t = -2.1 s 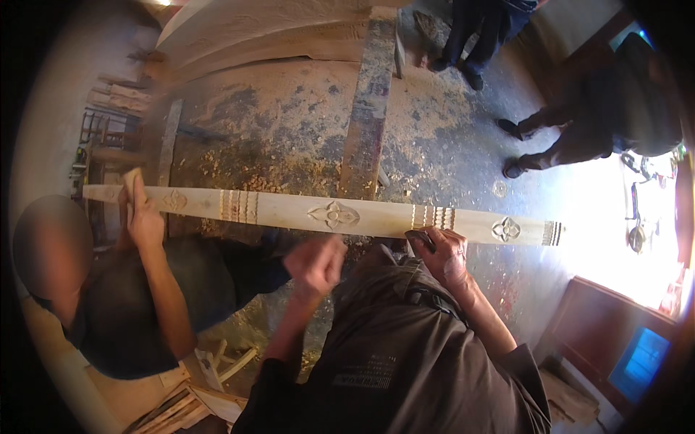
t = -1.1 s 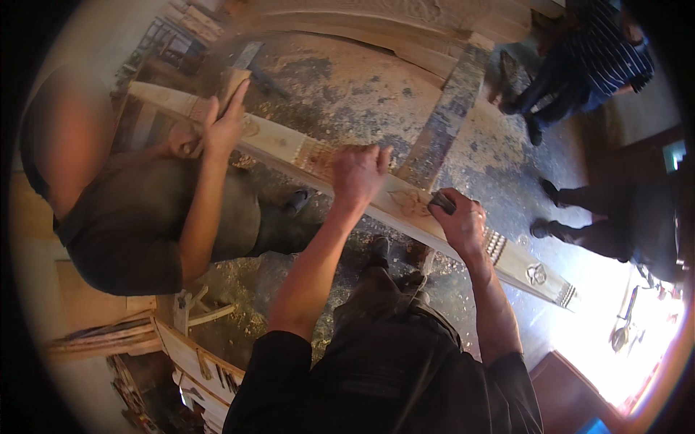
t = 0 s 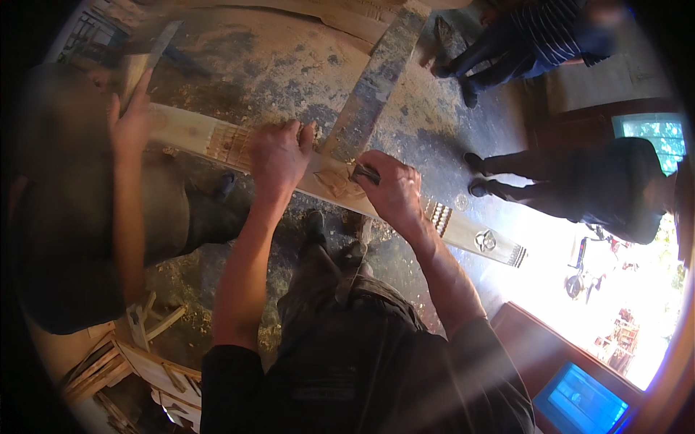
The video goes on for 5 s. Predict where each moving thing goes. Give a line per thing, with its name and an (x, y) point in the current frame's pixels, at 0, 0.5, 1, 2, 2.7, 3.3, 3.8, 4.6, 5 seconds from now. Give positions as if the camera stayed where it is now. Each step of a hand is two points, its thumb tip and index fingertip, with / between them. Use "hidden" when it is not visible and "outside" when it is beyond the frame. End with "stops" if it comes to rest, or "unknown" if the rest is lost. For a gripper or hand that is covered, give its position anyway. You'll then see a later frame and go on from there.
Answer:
folded gray sandpaper: (366, 173) (380, 184) (366, 173) (378, 192) (369, 182) (363, 183) (379, 197) (368, 190) (375, 197)
right hand: (360, 177)/(365, 164) (367, 185)/(374, 169) (360, 182)/(366, 163) (361, 195)/(369, 165) (357, 187)/(364, 155) (354, 192)/(352, 155) (363, 199)/(368, 167) (357, 191)/(361, 159) (359, 195)/(365, 161)

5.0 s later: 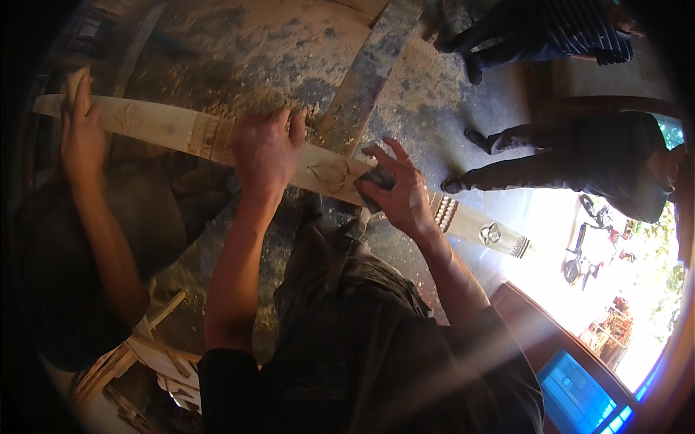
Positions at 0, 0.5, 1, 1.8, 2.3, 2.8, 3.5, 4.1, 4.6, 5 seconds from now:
folded gray sandpaper: (375, 186) (371, 185) (450, 190) (347, 171) (345, 167) (331, 166) (331, 170) (334, 169) (332, 157) (336, 167)
left hand: (299, 110)/(282, 124) (298, 113)/(280, 128) (295, 112)/(279, 126) (299, 113)/(283, 124) (296, 113)/(282, 125) (291, 113)/(282, 126) (288, 107)/(281, 116) (284, 112)/(279, 111) stops
right hand: (357, 184)/(363, 146) (357, 182)/(362, 147) (431, 183)/(439, 143) (335, 178)/(340, 137) (329, 172)/(334, 134) (324, 172)/(326, 130) (316, 172)/(320, 132) (324, 172)/(327, 136) (322, 164)/(329, 124) (330, 170)/(335, 127)

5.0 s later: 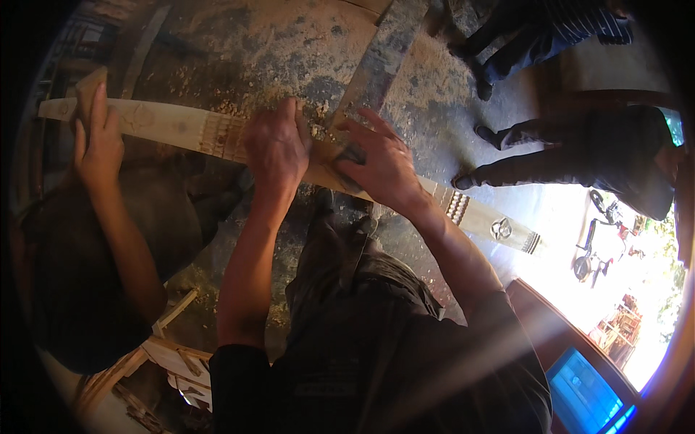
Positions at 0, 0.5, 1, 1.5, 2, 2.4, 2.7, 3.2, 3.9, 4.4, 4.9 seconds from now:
folded gray sandpaper: (350, 164) (341, 150) (376, 173) (378, 171) (367, 161) (373, 173) (371, 173) (358, 167) (367, 177) (372, 178) (372, 167)
right hand: (344, 166)/(348, 124) (332, 158)/(336, 118) (364, 173)/(374, 134) (362, 169)/(373, 136) (357, 157)/(368, 121) (358, 167)/(366, 132) (354, 171)/(363, 131) (349, 171)/(348, 134) (355, 177)/(362, 137) (358, 179)/(367, 143) (357, 164)/(368, 130)

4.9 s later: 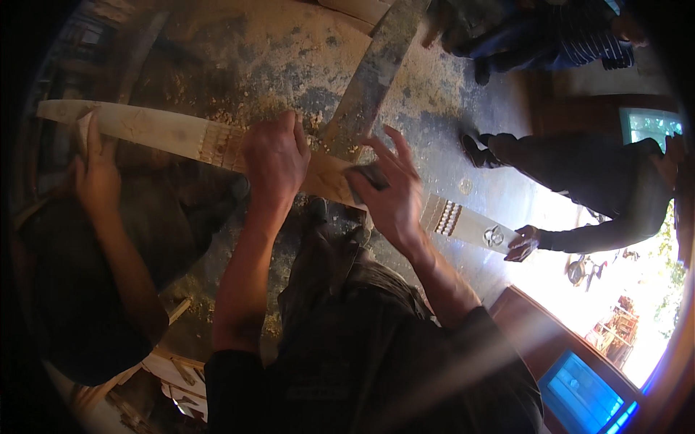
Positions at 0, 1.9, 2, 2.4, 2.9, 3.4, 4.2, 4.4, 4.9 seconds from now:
folded gray sandpaper: (367, 179) (372, 182) (375, 184) (373, 184) (364, 179) (353, 175) (360, 174) (375, 186) (375, 191)
left hand: (297, 119)/(292, 122) (295, 121)/(288, 131) (295, 121)/(288, 131) (295, 118)/(289, 124) (291, 122)/(284, 134) (286, 121)/(280, 134) (288, 124)/(282, 127) (296, 121)/(288, 129) (296, 122)/(289, 129)
right hand: (352, 176)/(363, 142) (359, 188)/(359, 163) (362, 189)/(362, 163) (360, 187)/(360, 160) (352, 185)/(355, 155) (345, 181)/(348, 153) (348, 185)/(352, 154) (360, 187)/(362, 155) (360, 189)/(364, 156)

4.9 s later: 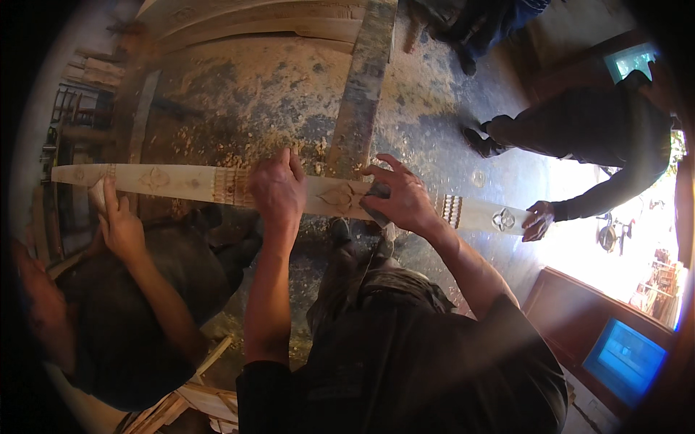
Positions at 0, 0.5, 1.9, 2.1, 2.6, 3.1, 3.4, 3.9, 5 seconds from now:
folded gray sandpaper: (377, 201) (374, 201) (374, 228) (350, 211) (309, 213) (349, 231) (349, 231) (349, 233) (344, 240)
left hand: (292, 154)/(287, 161) (292, 153)/(287, 159) (368, 242)/(372, 223) (342, 226)/(345, 215) (324, 220)/(325, 210) (324, 234)/(339, 206) (321, 241)/(339, 203) (324, 247)/(339, 204) (315, 249)/(339, 207)
right hand: (363, 202)/(361, 172) (363, 196)/(366, 171) (382, 211)/(376, 205) (408, 194)/(397, 194) (412, 183)/(416, 187) stops

